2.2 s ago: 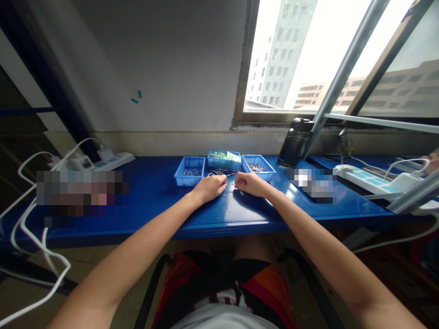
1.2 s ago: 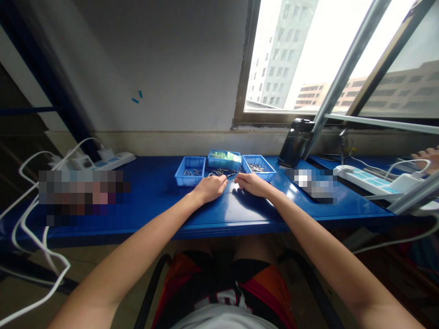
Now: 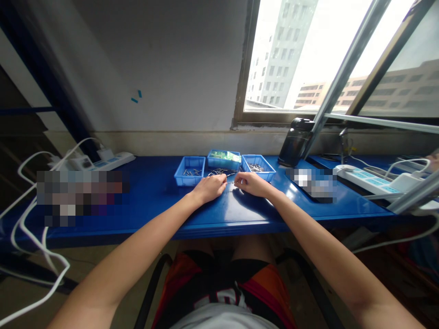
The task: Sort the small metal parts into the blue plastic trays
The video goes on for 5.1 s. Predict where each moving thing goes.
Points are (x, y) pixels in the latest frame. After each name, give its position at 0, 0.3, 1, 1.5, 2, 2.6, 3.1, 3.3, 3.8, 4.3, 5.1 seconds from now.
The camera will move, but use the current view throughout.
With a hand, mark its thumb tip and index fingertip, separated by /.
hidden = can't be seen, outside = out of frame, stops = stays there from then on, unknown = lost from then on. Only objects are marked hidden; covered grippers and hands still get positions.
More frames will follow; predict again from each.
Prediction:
small metal pin: hidden hidden hidden (227, 178) (232, 180) (232, 182) (235, 181) (236, 176) (245, 167) hidden hidden
right hand: (236, 185)/(236, 185) (237, 187)/(237, 186) (237, 185)/(236, 185) (235, 182)/(235, 184) (234, 182)/(234, 188) (234, 184)/(233, 186) (237, 183)/(236, 185) (239, 178)/(237, 180) (247, 168)/(245, 166) (247, 181)/(243, 183) (233, 186)/(226, 186)

